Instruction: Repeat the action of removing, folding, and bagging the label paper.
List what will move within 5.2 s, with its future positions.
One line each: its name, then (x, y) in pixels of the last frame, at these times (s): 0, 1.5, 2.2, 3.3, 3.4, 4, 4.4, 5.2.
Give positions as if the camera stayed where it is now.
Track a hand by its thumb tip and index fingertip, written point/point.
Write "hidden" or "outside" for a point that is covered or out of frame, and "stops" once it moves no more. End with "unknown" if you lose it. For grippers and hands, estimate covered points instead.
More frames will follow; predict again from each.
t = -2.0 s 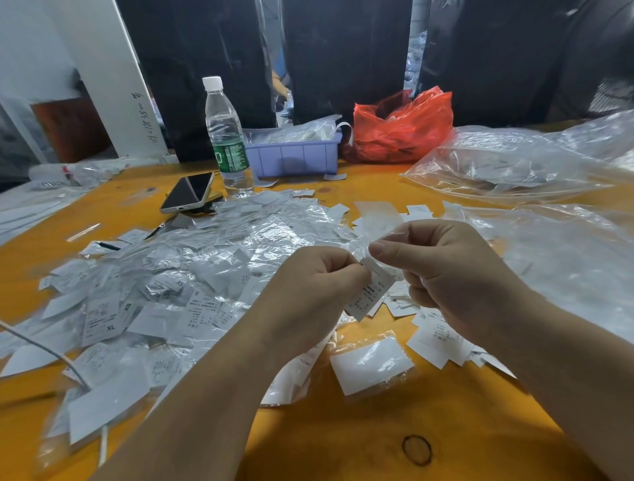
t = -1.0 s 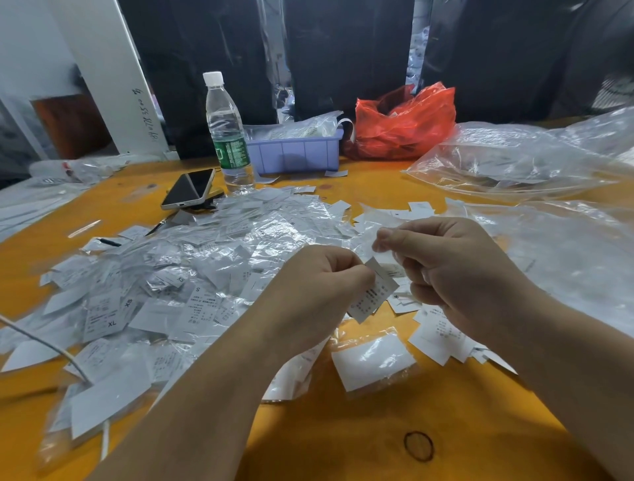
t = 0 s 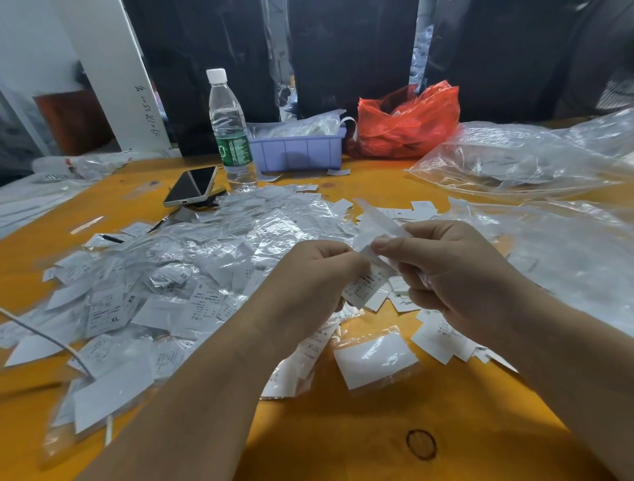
white printed label: (367, 283) (359, 242) (360, 250) (374, 240) (376, 238) (377, 237) (372, 236) (331, 279)
small clear plastic bag: (377, 229) (387, 225) (384, 226) (377, 249) (380, 247) (378, 241) (373, 237) (331, 275)
left hand: (363, 262)/(366, 290) (350, 235)/(364, 250) (353, 255)/(364, 259) (353, 246)/(353, 234) (359, 246)/(360, 231) (357, 243)/(356, 254) (340, 252)/(349, 249) (300, 249)/(308, 264)
right hand: (373, 244)/(367, 257) (370, 261)/(360, 261) (371, 248)/(379, 260) (364, 257)/(356, 259) (366, 258)/(357, 260) (370, 258)/(364, 259) (374, 256)/(362, 258) (390, 271)/(399, 277)

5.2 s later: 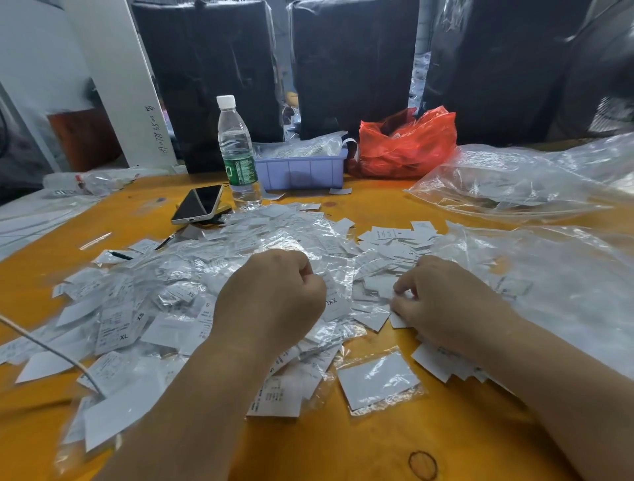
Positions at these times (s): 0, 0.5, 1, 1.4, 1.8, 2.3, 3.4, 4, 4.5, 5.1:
white printed XS label: hidden (385, 289) (351, 274) (345, 256) hidden hidden (350, 246) (357, 284) (369, 291) (359, 281)
small clear plastic bag: hidden hidden hidden hidden hidden (365, 268) (389, 253) (390, 255) (404, 243) (400, 247)
left hand: (305, 270)/(312, 284) (314, 274)/(328, 289) (371, 270)/(364, 266) (344, 254)/(342, 237) (384, 273)/(376, 298) (354, 253)/(360, 286) (354, 266)/(358, 258) (365, 293)/(367, 281) (367, 275)/(371, 288) (358, 260)/(363, 284)
right hand: (391, 291)/(399, 297) (382, 286)/(390, 292) (371, 280)/(361, 293) (389, 300)/(363, 252) (377, 312)/(358, 252) (372, 293)/(362, 298) (383, 274)/(383, 277) (377, 278)/(371, 270) (387, 253)/(387, 267) (383, 257)/(379, 264)

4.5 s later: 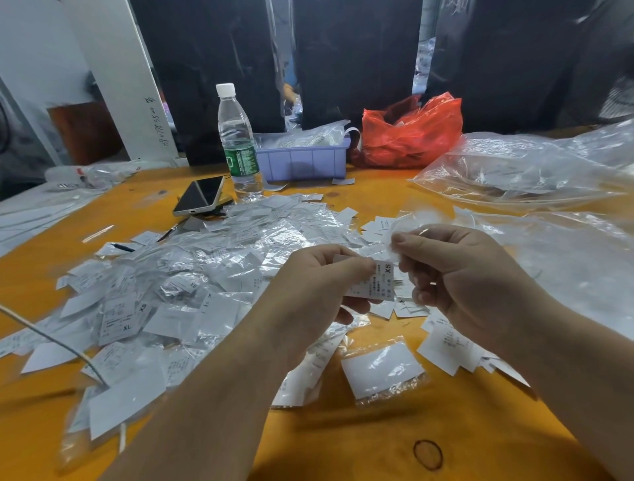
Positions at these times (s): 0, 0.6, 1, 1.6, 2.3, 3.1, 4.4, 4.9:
white printed XS label: (372, 281) (363, 270) (355, 260) (361, 256) (361, 259) (373, 258) (388, 252) (396, 253)
small clear plastic bag: (408, 231) (404, 235) (395, 255) (394, 256) (393, 258) (400, 255) (390, 252) (394, 255)
left hand: (370, 264)/(374, 277) (361, 249)/(367, 273) (355, 244)/(360, 259) (354, 238)/(359, 255) (356, 240)/(357, 250) (359, 255)/(377, 261) (348, 252)/(362, 256) (372, 271)/(371, 277)
right hand: (391, 242)/(391, 256) (387, 246)/(383, 252) (370, 274)/(375, 264) (371, 282)/(371, 263) (379, 287)/(369, 258) (375, 286)/(371, 250) (393, 262)/(390, 230) (384, 275)/(381, 230)

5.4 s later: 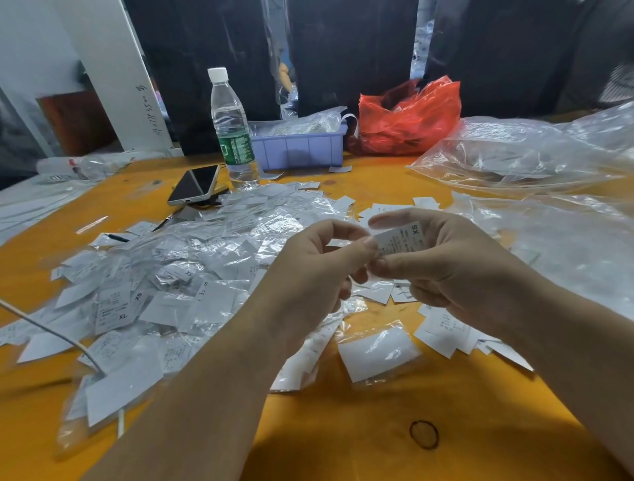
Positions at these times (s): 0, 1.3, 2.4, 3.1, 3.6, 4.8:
white printed S label: hidden hidden (387, 219) (369, 220) (364, 237) (457, 264)
white paper label: hidden hidden (368, 264) (379, 319) stops
curled white printed label: hidden hidden (357, 239) (376, 289) stops
left hand: (371, 244)/(370, 246) (356, 260)/(364, 275) (340, 248)/(348, 250) (345, 231)/(365, 250) (341, 252)/(348, 250) (448, 259)/(450, 271)
right hand: (374, 276)/(363, 227) (394, 250)/(372, 238) (402, 231)/(391, 220) (390, 223)/(387, 228) (394, 231)/(380, 228) (544, 287)/(509, 270)

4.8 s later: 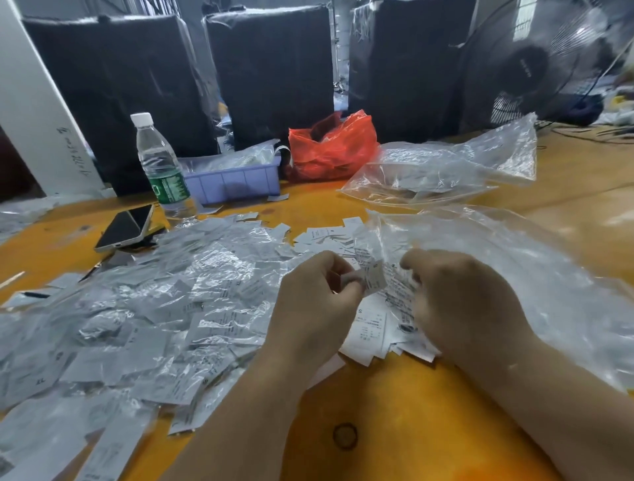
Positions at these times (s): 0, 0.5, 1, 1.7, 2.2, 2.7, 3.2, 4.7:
white printed S label: (365, 279) hidden hidden hidden (279, 242) (302, 252) (317, 264) (312, 262)
small clear plastic bag: hidden (322, 220) (311, 262) (322, 295) (328, 233) (330, 217) (327, 222) (326, 222)
left hand: (358, 275)/(359, 286) (292, 252)/(308, 246) (303, 244)/(306, 260) (285, 252)/(291, 259) (286, 247)/(279, 228) (293, 256)/(301, 275) (304, 265)/(305, 285) (299, 262)/(298, 278)
right hand: (437, 288)/(411, 277) (324, 225)/(319, 204) (315, 278)/(296, 245) (302, 300)/(299, 305) (318, 250)/(307, 242) (319, 226)/(323, 235) (315, 231)/(330, 239) (311, 236)/(326, 245)

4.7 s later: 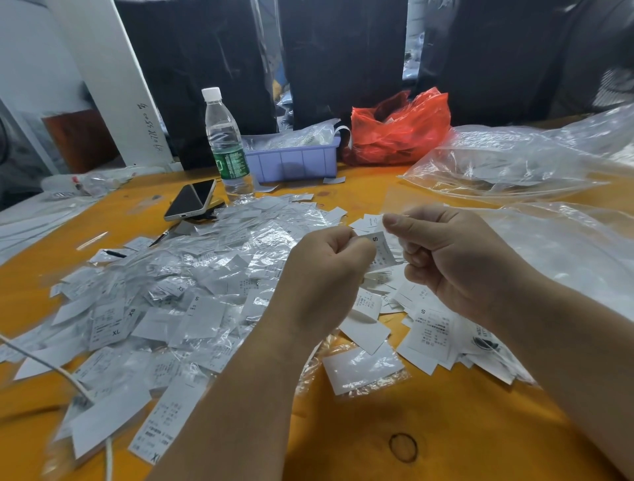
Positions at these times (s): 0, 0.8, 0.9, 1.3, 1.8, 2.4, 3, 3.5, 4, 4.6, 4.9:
white printed S label: (378, 251) (375, 241) (373, 241) (370, 243) (365, 249) (358, 237) (368, 241) (360, 227) (364, 231) (352, 233) (350, 226)
small clear plastic bag: (399, 208) (397, 214) (398, 212) (394, 217) (383, 227) (385, 215) (397, 214) (401, 205) (391, 212) stops
left hand: (366, 250)/(359, 266) (380, 240)/(387, 257) (378, 238)/(384, 255) (366, 228)/(373, 247) (362, 228)/(379, 247) (344, 222)/(361, 222) (360, 220)/(360, 221) (361, 238)/(372, 235) (367, 234)/(375, 243) (348, 230)/(358, 235) (348, 226)/(357, 229)
right hand: (380, 223)/(396, 234) (373, 233)/(377, 242) (370, 233)/(375, 241) (368, 240)/(367, 253) (361, 248)/(366, 273) (371, 236)/(376, 247) (363, 239)/(370, 252) (378, 217)/(381, 243) (369, 234)/(378, 250) (375, 231)/(380, 244) (372, 233)/(376, 243)

